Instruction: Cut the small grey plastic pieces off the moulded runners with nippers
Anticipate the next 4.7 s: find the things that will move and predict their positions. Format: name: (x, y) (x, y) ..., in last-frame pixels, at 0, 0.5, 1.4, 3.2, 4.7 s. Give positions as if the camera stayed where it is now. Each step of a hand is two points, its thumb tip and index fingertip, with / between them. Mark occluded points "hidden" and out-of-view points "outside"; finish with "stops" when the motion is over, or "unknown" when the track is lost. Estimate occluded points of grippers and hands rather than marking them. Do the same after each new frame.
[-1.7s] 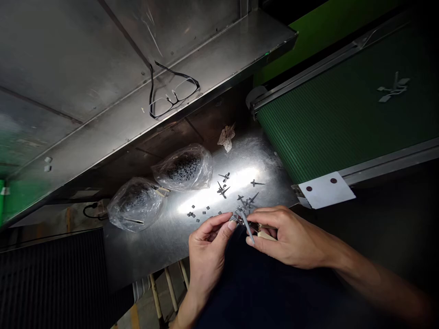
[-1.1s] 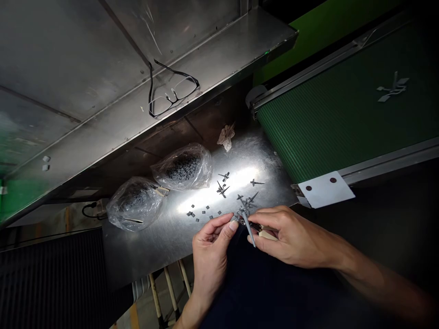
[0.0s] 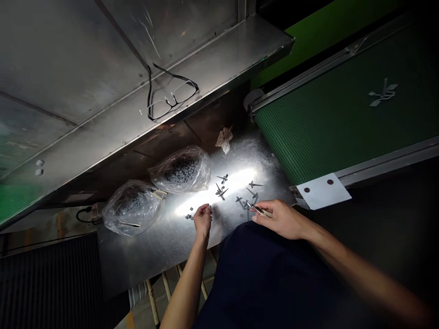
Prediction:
nippers with cream handles: (260, 211) (260, 216) (256, 225) hidden (259, 219)
grey plastic runner: (220, 193) (221, 191) (229, 213) hidden hidden
grey plastic runner: hidden hidden hidden (243, 191) (243, 209)
left hand: (210, 205)/(209, 205) (220, 190)/(218, 189) (229, 213)/(227, 208) (240, 193)/(237, 192) (238, 212)/(240, 209)
right hand: (255, 217)/(255, 219) (256, 223)/(257, 224) (245, 233)/(247, 236) unknown

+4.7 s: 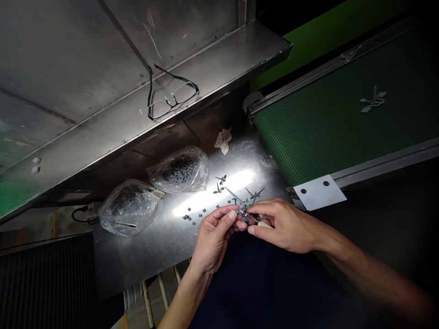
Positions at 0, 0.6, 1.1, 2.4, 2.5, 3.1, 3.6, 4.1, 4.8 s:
nippers with cream handles: (257, 218) (257, 223) (255, 219) (238, 224) (236, 224) (235, 235) (229, 232) (237, 222) (254, 200)
grey plastic runner: (219, 189) (219, 189) (219, 189) (208, 202) (207, 203) (205, 227) (203, 234) (215, 220) hidden
left hand: (235, 212)/(238, 209) (233, 212)/(239, 216) (232, 210)/(237, 211) (199, 197)/(204, 192) (209, 202)/(214, 201) (210, 237)/(211, 226) (206, 236)/(208, 229) (216, 223)/(216, 217) (217, 213)/(217, 209)

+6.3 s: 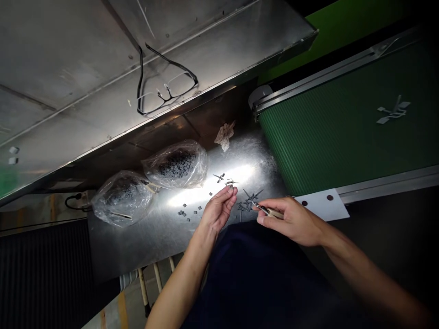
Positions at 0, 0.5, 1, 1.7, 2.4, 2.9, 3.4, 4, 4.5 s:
nippers with cream handles: (269, 211) (264, 219) (261, 223) (264, 227) (263, 223) (273, 209) (265, 218) (250, 216) (253, 221)
grey plastic runner: (230, 184) (233, 198) (241, 214) (246, 215) (243, 194) hidden hidden hidden hidden
grey plastic runner: (219, 177) (219, 177) (219, 177) (219, 177) (219, 177) (219, 177) (219, 178) (233, 203) (236, 209)
left hand: (232, 192)/(230, 188) (234, 209)/(230, 201) (239, 218)/(234, 208) (239, 222)/(235, 212) (234, 219)/(230, 211) (214, 198)/(214, 197) (220, 177)/(218, 176) (227, 211)/(227, 204) (231, 215)/(231, 206)
right hand: (259, 220)/(260, 221) (252, 231)/(255, 231) (251, 236)/(257, 239) (255, 236)/(261, 240) (254, 231)/(258, 238) (264, 215)/(265, 219) (257, 225)/(266, 233) (243, 225)/(247, 228) (247, 230)/(250, 234)

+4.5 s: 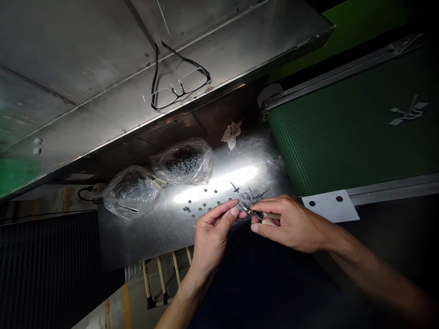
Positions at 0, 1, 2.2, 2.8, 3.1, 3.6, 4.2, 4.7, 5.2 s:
nippers with cream handles: (261, 217) (259, 215) (297, 220) (285, 218) (285, 228) (284, 227) (282, 224) (278, 225) (272, 225)
grey plastic runner: hidden hidden (249, 175) (256, 192) (257, 197) (261, 206) (264, 206) (261, 208) (252, 207)
left hand: (239, 210)/(238, 201) (236, 210)/(235, 202) (255, 175)/(252, 174) (255, 198)/(250, 191) (251, 205)/(249, 198) (255, 214)/(249, 204) (257, 214)/(254, 205) (254, 216)/(250, 207) (243, 213)/(237, 203)
right hand: (254, 225)/(257, 230) (253, 223)/(259, 230) (289, 227)/(286, 230) (274, 226)/(278, 231) (272, 240)/(275, 243) (267, 234)/(273, 239) (267, 231)/(276, 237) (264, 231)/(278, 240) (258, 232)/(268, 238)

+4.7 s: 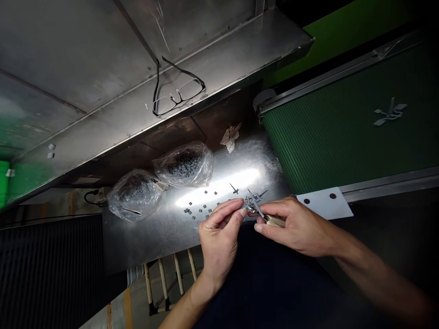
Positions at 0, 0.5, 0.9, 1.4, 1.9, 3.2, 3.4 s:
nippers with cream handles: (270, 219) (264, 219) (261, 219) (262, 219) (261, 220) (244, 162) (247, 162)
grey plastic runner: (252, 203) (245, 203) (243, 204) (248, 207) (247, 206) hidden hidden
left hand: (246, 211)/(243, 203) (236, 209)/(232, 200) (236, 212)/(233, 205) (239, 214)/(236, 206) (237, 214)/(234, 206) (224, 205)/(221, 199) (237, 207)/(236, 201)
right hand: (257, 225)/(270, 233) (251, 226)/(261, 232) (248, 227)/(257, 233) (253, 230)/(257, 233) (250, 227)/(258, 233) (239, 164)/(243, 158) (243, 166)/(247, 157)

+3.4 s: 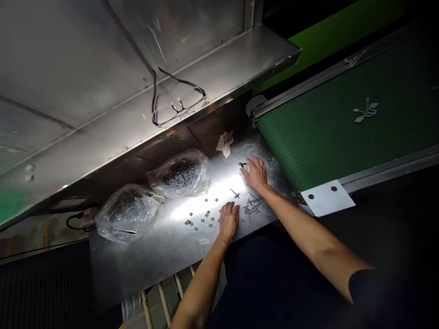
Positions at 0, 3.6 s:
left hand: (241, 213)/(239, 206) (274, 185)/(268, 178)

